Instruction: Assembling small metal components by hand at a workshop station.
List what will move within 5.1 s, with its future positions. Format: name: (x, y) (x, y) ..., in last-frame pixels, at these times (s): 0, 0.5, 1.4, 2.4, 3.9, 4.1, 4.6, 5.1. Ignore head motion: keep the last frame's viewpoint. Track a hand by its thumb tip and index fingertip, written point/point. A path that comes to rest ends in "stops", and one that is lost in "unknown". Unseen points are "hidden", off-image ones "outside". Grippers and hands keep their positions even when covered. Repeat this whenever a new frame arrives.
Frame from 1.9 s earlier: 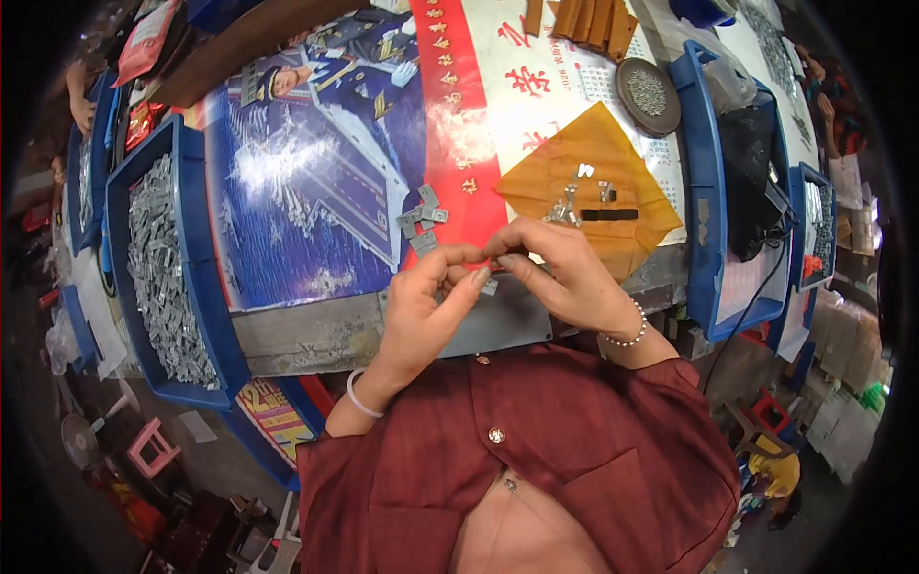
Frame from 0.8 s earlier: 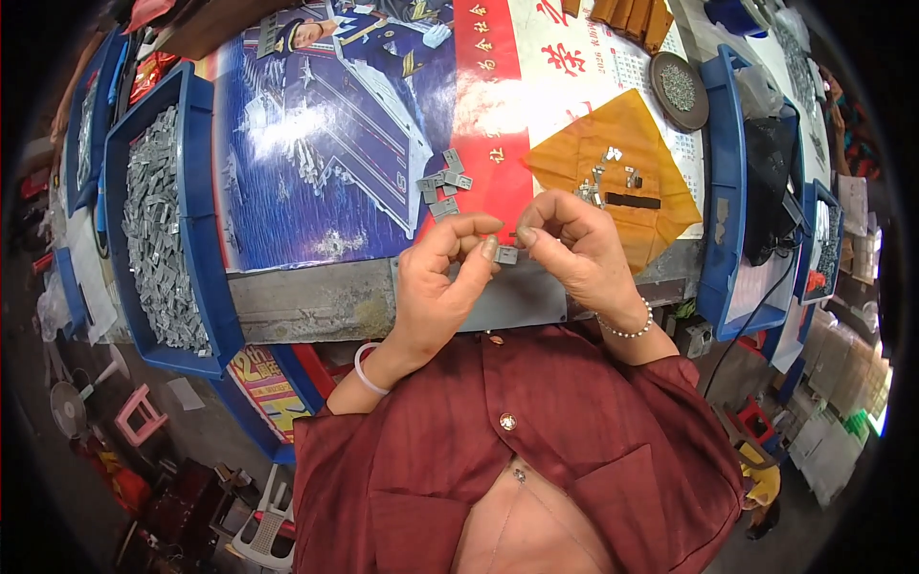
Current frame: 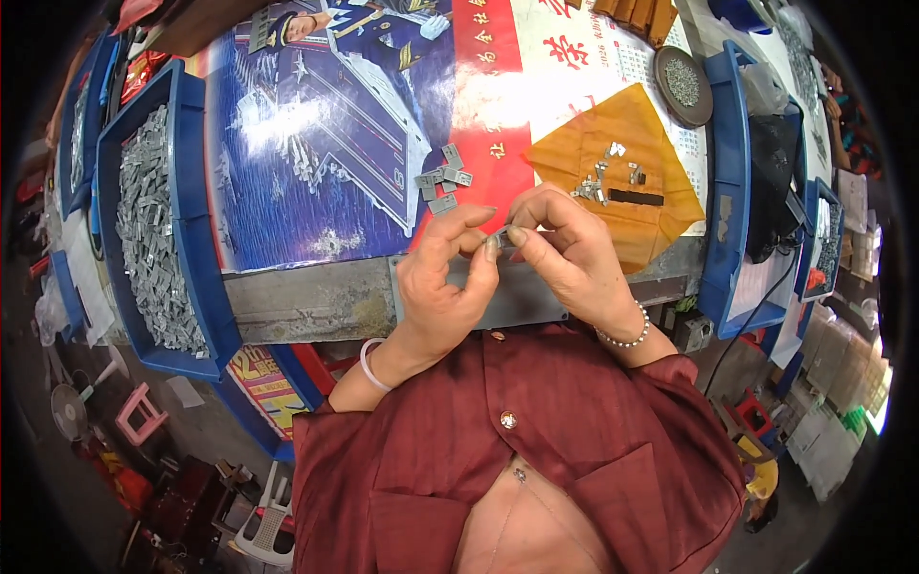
small gray rectangular plate: (501, 240) (494, 234) (507, 232) (507, 251) (461, 242) (362, 90) (271, 57) (264, 53)
left hand: (488, 245)/(484, 213) (487, 250)/(478, 221) (507, 241)/(494, 199) (502, 263)/(487, 214) (442, 243)/(432, 189) (367, 238)/(334, 201) (377, 272)/(344, 253) (380, 271)/(343, 252)
right hand: (516, 234)/(523, 235) (503, 234)/(510, 233) (530, 223)/(535, 214) (521, 249)/(513, 225) (493, 240)/(481, 216) (394, 94)/(393, 78) (285, 57)/(292, 46) (276, 54)/(283, 33)

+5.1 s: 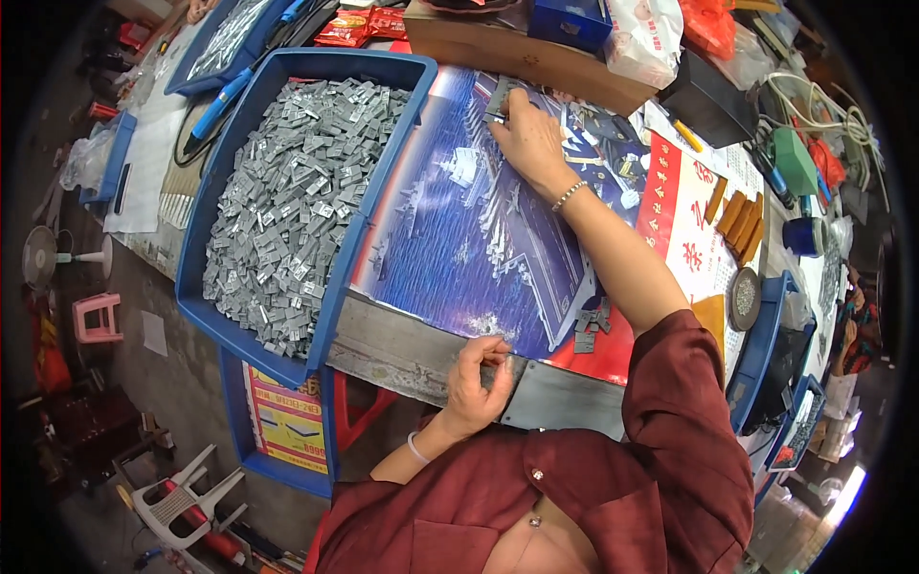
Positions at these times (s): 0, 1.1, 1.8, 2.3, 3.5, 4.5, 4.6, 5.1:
small gray rectangular plate: hidden hidden hidden (576, 318) (608, 391) (608, 400) (617, 403) (634, 406)
tiny shiny metal clip: hidden hidden hidden hidden hidden hidden (683, 347) (649, 399)
left hand: (509, 364)/(494, 337) (348, 277)/(352, 256) (398, 254)/(403, 232) (576, 323)/(577, 309) (608, 397)/(608, 386) (609, 398)/(608, 394) (620, 395)/(618, 393) (638, 392)/(637, 392)
right hand: (497, 125)/(513, 112) (569, 413)/(568, 400) (589, 431)/(589, 419) (583, 436)/(586, 424) (669, 376)/(673, 368) (689, 345)/(692, 342) (692, 355)/(695, 351) (651, 409)/(658, 403)

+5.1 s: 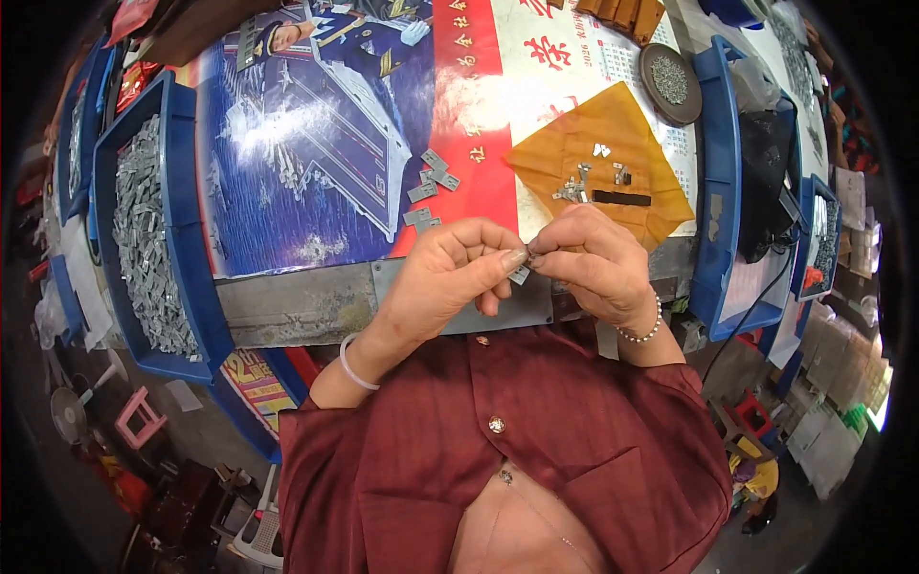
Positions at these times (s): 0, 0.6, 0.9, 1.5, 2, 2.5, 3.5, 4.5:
small gray rectangular plate: (518, 273) (510, 283) (507, 288) (504, 274) (516, 261) hidden hidden (460, 236)
left hand: (512, 253)/(520, 252) (506, 263)/(513, 263) (504, 265)/(510, 268) (501, 259)/(502, 257) (506, 254)/(509, 252) (504, 258)/(505, 243) (507, 222)/(519, 214) (450, 247)/(458, 230)
right hand: (545, 270)/(542, 262) (533, 282)/(533, 274) (532, 281)/(530, 273) (530, 248)/(522, 236) (558, 229)/(561, 225) (532, 247)/(529, 225) (548, 209)/(554, 214) (509, 237)/(513, 247)

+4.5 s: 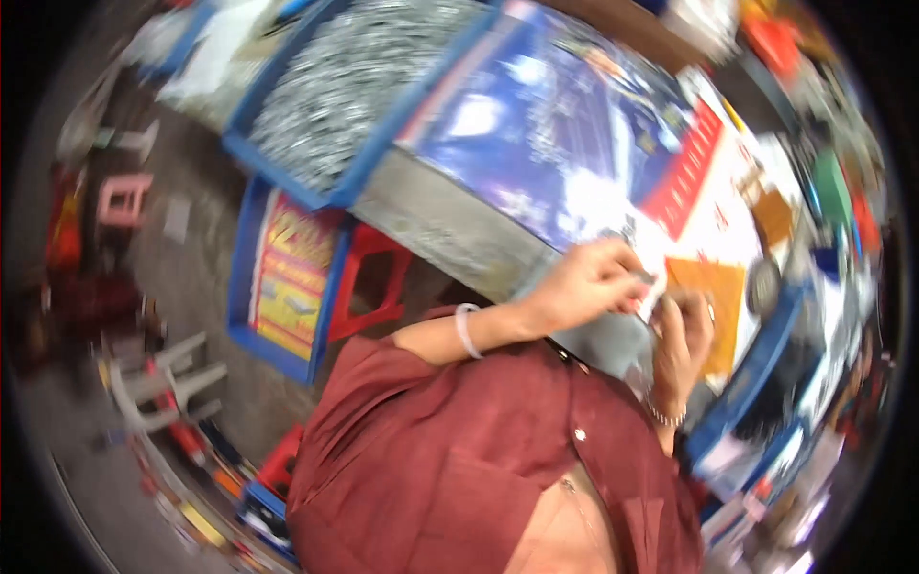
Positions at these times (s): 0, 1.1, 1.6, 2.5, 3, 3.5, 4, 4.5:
small gray rectangular plate: (645, 278) (642, 284) (648, 295) (639, 303) (636, 297) (598, 224) (580, 81) (571, 61)
left hand: (638, 279)/(642, 275) (630, 291)/(632, 284) (630, 302)/(635, 292) (629, 305)/(631, 301) (624, 296)/(624, 296) (577, 220)/(581, 219) (513, 239)/(517, 217) (522, 239)/(525, 214)
right hand: (667, 301)/(665, 309) (647, 294)/(652, 296) (654, 294)/(659, 291) (642, 312)/(642, 294) (638, 319)/(646, 300) (611, 238)/(615, 220) (581, 90)/(589, 91) (575, 70)/(585, 61)

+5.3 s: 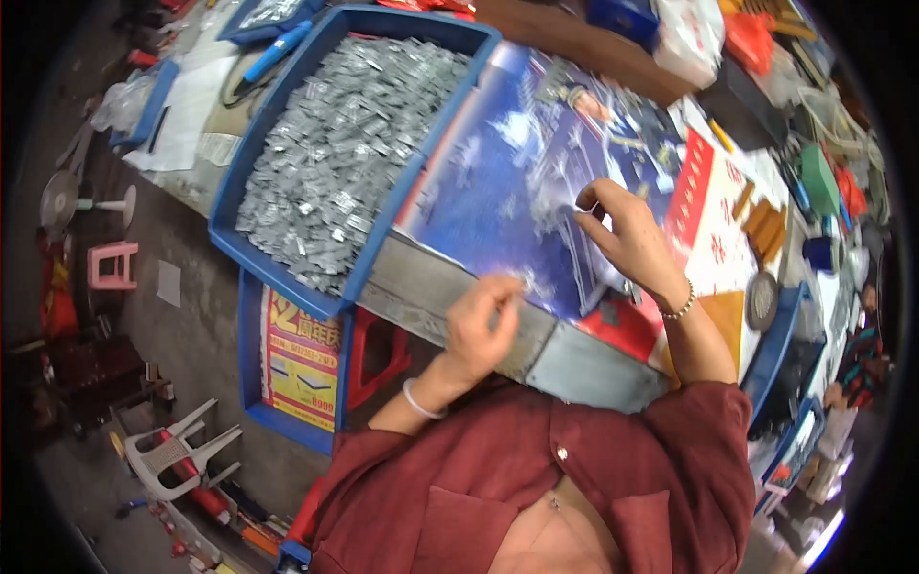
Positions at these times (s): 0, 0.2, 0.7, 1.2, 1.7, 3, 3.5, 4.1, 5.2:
small gray rectangular plate: hidden hidden hidden (603, 284) (617, 348) (613, 356) (621, 361) (653, 360) (676, 355)
tiny shiny metal clip: hidden hidden hidden hidden hidden hidden hidden (672, 349) (698, 339)
left hand: (510, 300)/(513, 286) (436, 265)/(441, 247) (581, 303)/(592, 285) (596, 289)/(593, 279) (607, 354)/(608, 343) (609, 352)/(614, 346) (621, 355)/(623, 351) (658, 350)/(656, 343) (680, 345)/(675, 345)
right hand: (584, 218)/(589, 206) (615, 296)/(619, 289) (646, 362)/(651, 354) (622, 381)/(628, 369) (635, 358)/(636, 347) (678, 341)/(682, 343) (681, 339)/(687, 339) (680, 354)/(677, 342) (703, 342)/(704, 341)

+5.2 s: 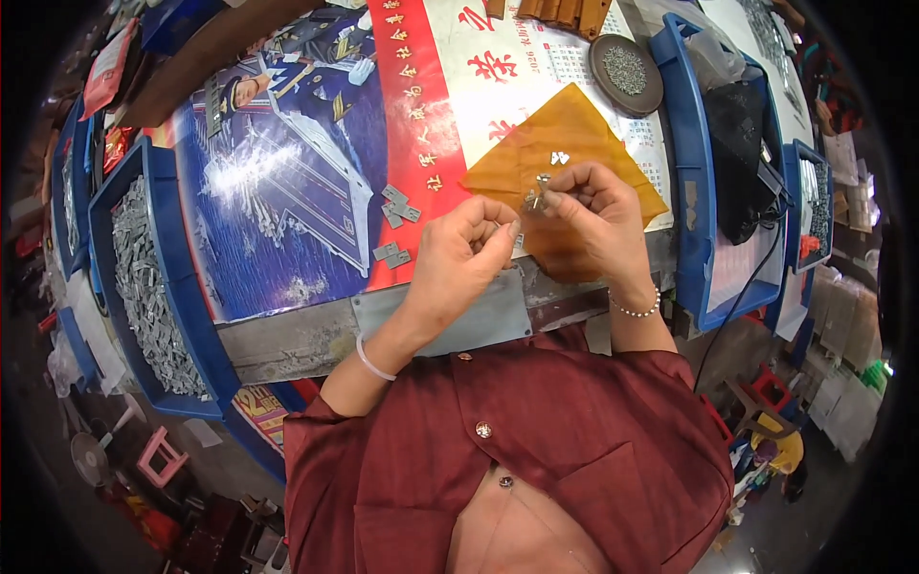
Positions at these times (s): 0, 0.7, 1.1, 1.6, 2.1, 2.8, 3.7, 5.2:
small gray rectangular plate: (517, 240) (502, 249) (488, 257) (482, 260) (486, 266) (474, 239) stops
tiny shiny metal clip: (541, 197) (506, 235) (495, 233) (483, 236) (485, 248) hidden hidden hidden
left hand: (512, 226)/(511, 226) (494, 235)/(491, 234) (479, 243)/(482, 230) (473, 244)/(476, 245) (470, 254)/(477, 248) (459, 246)/(468, 224) (444, 240)/(457, 226) (463, 254)/(446, 215)
right hand: (551, 196)/(553, 193) (517, 240)/(509, 215) (515, 223)/(510, 217) (496, 224)/(486, 223) (493, 241)/(496, 240) (490, 230)/(495, 232) (485, 239)/(492, 240) (479, 239)/(484, 238)

